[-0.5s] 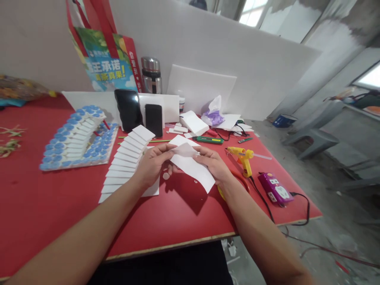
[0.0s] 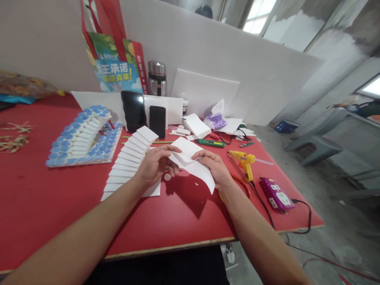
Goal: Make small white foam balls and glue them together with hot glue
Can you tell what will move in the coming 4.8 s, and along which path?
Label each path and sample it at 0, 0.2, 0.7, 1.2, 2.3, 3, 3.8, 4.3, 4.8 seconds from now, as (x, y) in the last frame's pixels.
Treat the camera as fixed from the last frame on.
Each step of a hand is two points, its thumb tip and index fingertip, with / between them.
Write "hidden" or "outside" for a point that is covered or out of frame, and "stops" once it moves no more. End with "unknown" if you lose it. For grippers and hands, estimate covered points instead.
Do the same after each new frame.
white tissue paper: (195, 169) (195, 170) (194, 174) (194, 175) (196, 169) (195, 181) (196, 181) (196, 177) (195, 169)
left hand: (174, 152)/(180, 152) (173, 144)/(186, 155) (183, 151)/(184, 169) (187, 159)/(185, 167) (179, 154)/(181, 156) (186, 166)/(187, 166) (187, 161)/(181, 169) (186, 164)/(185, 164) (182, 163)/(186, 160)
right hand: (197, 160)/(195, 159) (198, 160)/(196, 160) (194, 162)/(192, 162) (197, 163)/(191, 163) (204, 160)/(201, 161) (188, 173)/(186, 172) (188, 171)/(186, 168) (189, 170)/(187, 163) (193, 165)/(189, 161)

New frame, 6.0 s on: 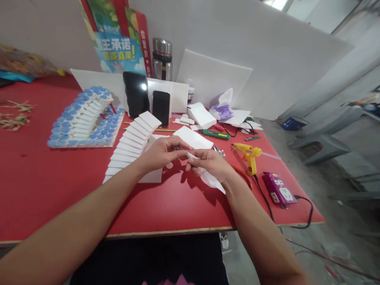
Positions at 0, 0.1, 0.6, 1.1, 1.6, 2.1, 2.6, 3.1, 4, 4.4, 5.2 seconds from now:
white tissue paper: (208, 176) (208, 176) (209, 176) (209, 178) (207, 183) (209, 179) (209, 185) (210, 184) (205, 178) (203, 178) (200, 181)
right hand: (187, 161)/(186, 160) (187, 161)/(188, 162) (189, 156)/(190, 160) (192, 155)/(194, 159) (191, 158)/(194, 164) (194, 156)/(195, 162) (191, 158)/(194, 164) (189, 157)/(193, 159) (189, 150)/(193, 155) (190, 150)/(194, 155) (191, 148)/(192, 151)

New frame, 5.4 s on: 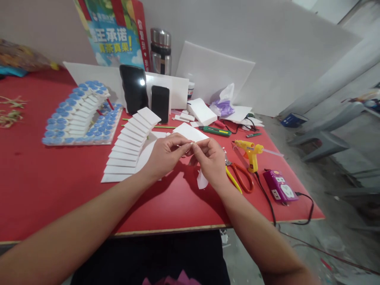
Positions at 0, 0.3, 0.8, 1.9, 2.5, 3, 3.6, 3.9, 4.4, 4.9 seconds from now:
white tissue paper: (202, 179) (201, 178) (200, 175) (199, 173) (202, 173) (202, 176) (200, 174) (203, 173) (204, 176) (205, 168)
right hand: (192, 143)/(195, 149) (191, 145)/(195, 150) (192, 143)/(195, 148) (192, 142)/(195, 149) (191, 146)/(194, 149) (189, 148)/(194, 151) (189, 147)/(191, 151) (191, 146)/(194, 149) (189, 149)/(194, 152) (193, 145)/(185, 150)

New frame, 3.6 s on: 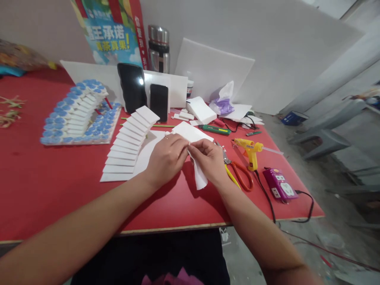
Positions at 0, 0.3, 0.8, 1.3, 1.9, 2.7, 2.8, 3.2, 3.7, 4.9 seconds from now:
white tissue paper: (199, 173) (202, 171) (203, 175) (204, 167) (203, 166) (204, 170) (205, 171) (205, 170) (206, 169) (204, 163)
right hand: (188, 146)/(190, 150) (190, 145)/(193, 148) (187, 147)/(193, 151) (192, 144)/(184, 149) (189, 146)/(189, 146) (191, 143)/(194, 149) (190, 145)/(194, 151) (190, 147)/(192, 153) (189, 148)/(193, 152) (196, 136)/(185, 150)

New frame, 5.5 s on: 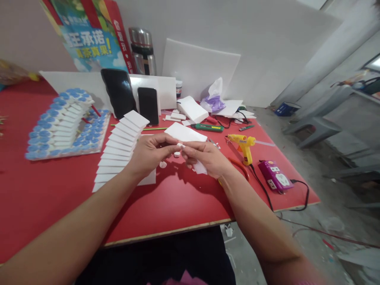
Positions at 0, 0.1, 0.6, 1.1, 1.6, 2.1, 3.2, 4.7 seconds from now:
white tissue paper: (198, 165) (198, 165) (181, 146) (182, 145) (184, 147) (183, 146) (195, 162) (189, 159)
right hand: (182, 148)/(179, 151) (180, 148)/(181, 155) (182, 149)/(180, 156) (182, 147)/(183, 157) (183, 148)/(185, 156) (183, 147)/(186, 154) (183, 147)/(178, 145) (182, 151)/(185, 158)

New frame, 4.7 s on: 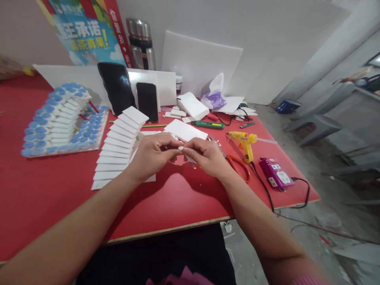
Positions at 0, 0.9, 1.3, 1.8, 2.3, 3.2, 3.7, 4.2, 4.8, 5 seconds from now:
white tissue paper: (189, 157) (184, 148) (188, 155) (190, 154) (192, 155) (191, 150) (191, 151) (185, 152) (187, 147) (190, 147)
left hand: (184, 150)/(184, 151) (185, 147)/(185, 147) (184, 144)/(183, 145) (183, 144)/(180, 144) (182, 143)/(179, 142) (190, 153)/(179, 150) (187, 154)/(182, 152) (186, 153)/(180, 152) (187, 145)/(189, 151) (182, 141)/(186, 144)
right hand: (181, 148)/(184, 155) (183, 147)/(185, 152) (180, 145)/(185, 150) (185, 140)/(183, 146) (184, 143)/(179, 147) (183, 150)/(185, 156) (183, 150)/(184, 157) (185, 150)/(183, 156) (183, 142)/(185, 149) (190, 131)/(182, 144)

